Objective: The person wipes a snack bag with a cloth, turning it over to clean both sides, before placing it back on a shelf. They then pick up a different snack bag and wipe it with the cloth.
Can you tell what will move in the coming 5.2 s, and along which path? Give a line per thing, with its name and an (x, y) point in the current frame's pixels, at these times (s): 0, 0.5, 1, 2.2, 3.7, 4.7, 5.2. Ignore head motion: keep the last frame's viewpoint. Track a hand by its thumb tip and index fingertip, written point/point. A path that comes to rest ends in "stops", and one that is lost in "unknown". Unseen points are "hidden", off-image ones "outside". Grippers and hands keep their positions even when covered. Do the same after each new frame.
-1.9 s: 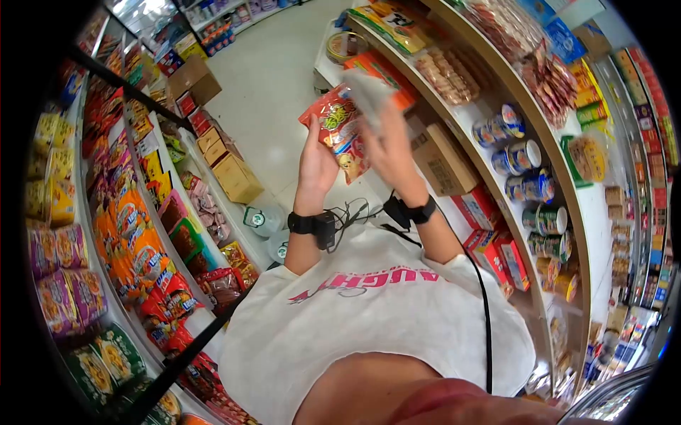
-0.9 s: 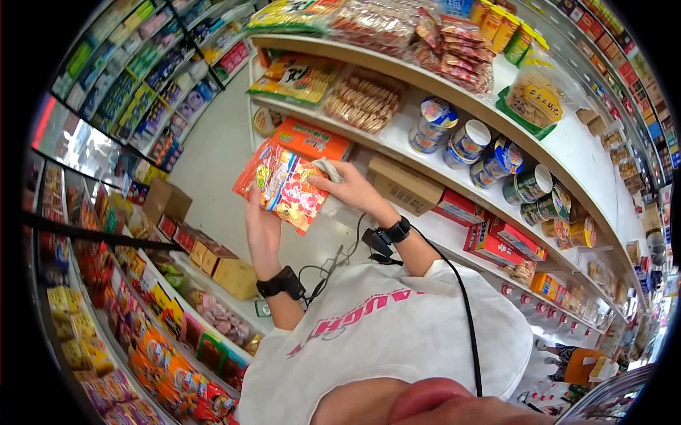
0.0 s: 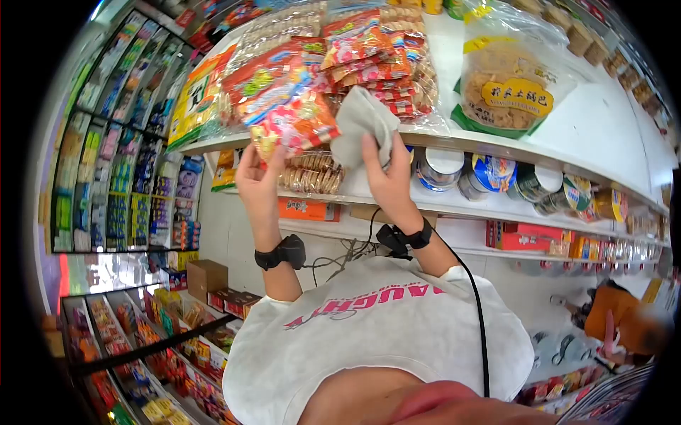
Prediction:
grey wiping cloth: (362, 125) (302, 108) (314, 102) (277, 196) (244, 399) outside outside
red snack bag: (283, 106) (266, 70) (288, 62) (291, 73) hidden hidden hidden
left hand: (281, 149)/(272, 135) (269, 91)/(267, 85) (294, 82)/(276, 68) (242, 199)/(256, 184) (247, 405)/(249, 406) outside outside
right hand: (361, 143)/(364, 128) (312, 134)/(310, 110) (313, 115)/(323, 99) (285, 190)/(283, 181) (237, 401)/(239, 398) outside outside

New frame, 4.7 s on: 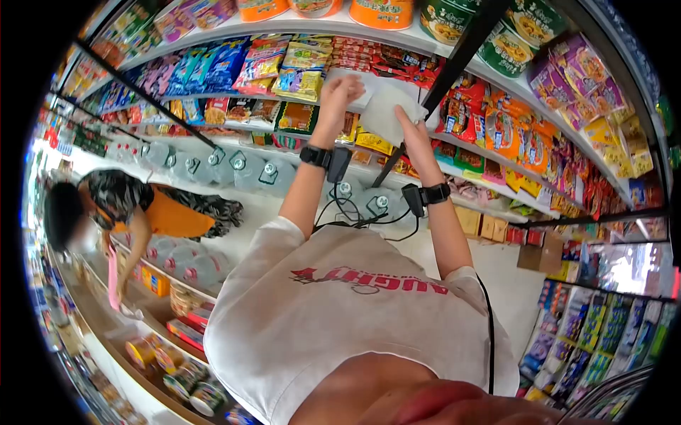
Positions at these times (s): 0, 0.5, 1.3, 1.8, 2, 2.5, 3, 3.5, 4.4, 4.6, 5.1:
grey wiping cloth: (389, 110) (382, 97) (402, 92) (415, 94) (409, 93) (385, 86) (415, 99) (462, 158) (535, 328) (541, 341) (552, 304)
pink and blue snack bag: hidden hidden hidden (380, 86) (372, 82) (366, 98) (384, 108) (442, 133) (548, 292) (563, 307) (558, 289)
left hand: (353, 80)/(359, 77) (353, 30)/(362, 36) (366, 36)/(369, 36) (353, 103)/(328, 88) (371, 97)/(349, 70) (360, 90)/(373, 97) (378, 104)/(388, 107) (424, 110)/(452, 124) (557, 272)/(554, 270) (560, 285)/(564, 267) (564, 280)/(561, 285)
right hand: (400, 109)/(396, 109) (395, 93)/(386, 107) (415, 85)/(393, 95) (387, 94)/(385, 97) (381, 98)/(382, 100) (374, 90)/(377, 77) (406, 99)/(408, 91) (445, 183)/(462, 151) (536, 326)/(540, 308) (539, 330)/(547, 322) (546, 300)/(555, 294)

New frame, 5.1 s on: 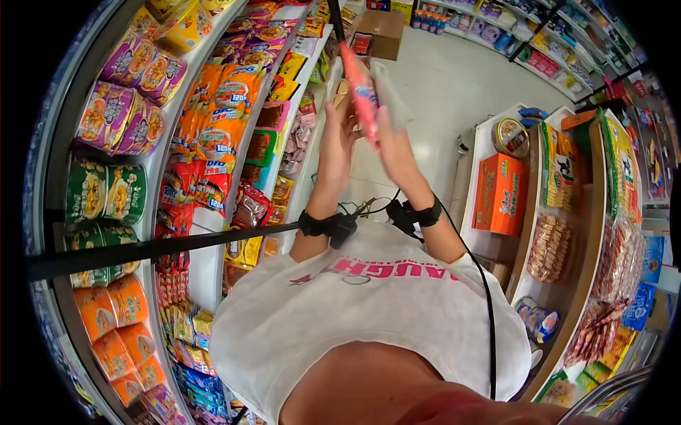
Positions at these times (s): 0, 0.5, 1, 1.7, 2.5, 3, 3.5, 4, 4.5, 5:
grey wiping cloth: (387, 96) (407, 166) (509, 203) (588, 230) (616, 234) (630, 257) (625, 270) (628, 271) (628, 276) (566, 169)
pink and blue snack bag: (361, 93) (417, 105) (559, 170) (604, 195) (597, 201) (631, 244) (635, 273) (637, 272) hidden hidden
left hand: (338, 100)/(358, 86) (407, 142)/(408, 115) (535, 193)/(550, 177) (589, 193)/(587, 187) (580, 187)/(587, 184) (622, 239)/(626, 235) (624, 257)/(636, 252) (608, 234)/(616, 230) (504, 163)/(506, 148) (320, 230)/(322, 217)
right hand: (377, 115)/(376, 88) (444, 134)/(411, 112) (538, 194)/(524, 169) (592, 215)/(594, 210) (613, 225)/(613, 228) (619, 255)/(638, 257) (616, 269)/(630, 271) (621, 270)/(632, 273) (632, 270)/(627, 270) (582, 180)/(573, 162)

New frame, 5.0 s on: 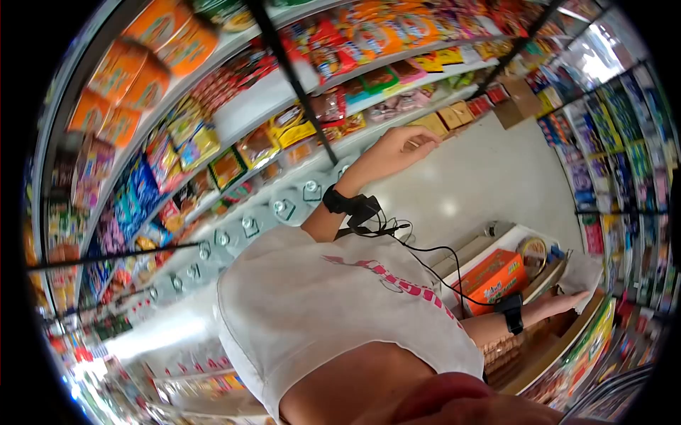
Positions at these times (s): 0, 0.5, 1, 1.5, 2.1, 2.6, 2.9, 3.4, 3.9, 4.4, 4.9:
grey wiping cloth: (582, 278) (548, 170) (382, 126) (253, 127) (239, 102) (235, 78) (242, 82) (214, 123) (254, 112) (423, 146) (472, 208)
pink and blue snack bag: hidden hidden hidden hidden hidden (219, 80) (215, 95) (213, 143) (267, 155) (387, 156) (451, 195)
left hand: (431, 148)/(436, 143) (331, 142)/(330, 129) (267, 139)/(264, 131) (229, 92)/(202, 81) (214, 77)/(207, 77) (219, 91)/(217, 74) (210, 100)/(192, 93) (201, 135)/(217, 122) (255, 120)/(277, 116) (393, 144)/(395, 136) (455, 185)/(455, 176)
right hand: (589, 290)/(588, 280) (570, 177)/(561, 169) (393, 112)/(385, 110) (252, 111)/(262, 114) (239, 82)/(244, 83) (229, 69)/(227, 71) (232, 97)/(232, 89) (214, 136)/(214, 116) (240, 133)/(241, 117) (443, 138)/(420, 133) (479, 190)/(476, 180)

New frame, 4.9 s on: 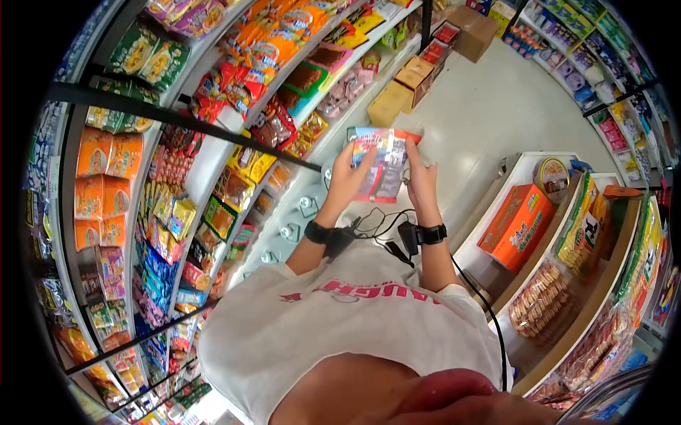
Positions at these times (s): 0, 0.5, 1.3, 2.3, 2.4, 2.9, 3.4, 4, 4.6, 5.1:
grey wiping cloth: (415, 165) (377, 162) (328, 144) (535, 287) (544, 297) (558, 318) (609, 240) (590, 323) (599, 406) (607, 378)
pink and blue snack bag: (380, 164) (359, 139) (316, 171) (523, 240) (540, 244) (581, 261) (596, 218) (607, 277) (615, 374) (608, 366)
left hand: (374, 152)/(374, 142) (342, 147)/(334, 118) (272, 146)/(302, 143) (539, 237)/(540, 238) (556, 242)/(558, 242) (581, 279)/(585, 269) (604, 212)/(602, 220) (633, 270)/(624, 276) (617, 370)/(626, 365) (628, 320)/(629, 319)
right hand: (409, 142)/(408, 133) (356, 154)/(356, 138) (309, 149)/(323, 135) (541, 293)/(539, 275) (544, 300)/(545, 280) (565, 304)/(572, 295) (584, 238)/(615, 234) (605, 323)/(603, 315) (602, 397)/(601, 413) (604, 370)/(608, 380)

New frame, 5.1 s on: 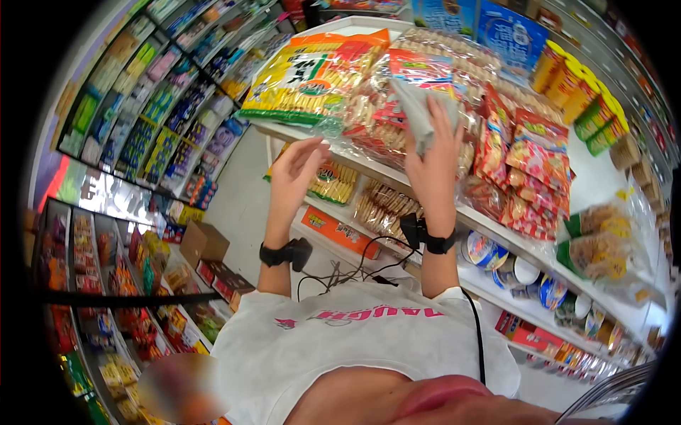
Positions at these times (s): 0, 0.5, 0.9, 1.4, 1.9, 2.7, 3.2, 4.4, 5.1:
grey wiping cloth: (424, 112) (263, 187) (206, 381) outside outside outside hidden outside (278, 409)
left hand: (318, 151)/(322, 138) (202, 296)/(204, 286) (229, 422)/(227, 413) outside outside outside outside outside outside
right hand: (411, 132)/(426, 104) (285, 185)/(276, 171) (199, 377)/(199, 369) (215, 424)/(219, 420) outside outside outside outside (278, 420)/(273, 415)

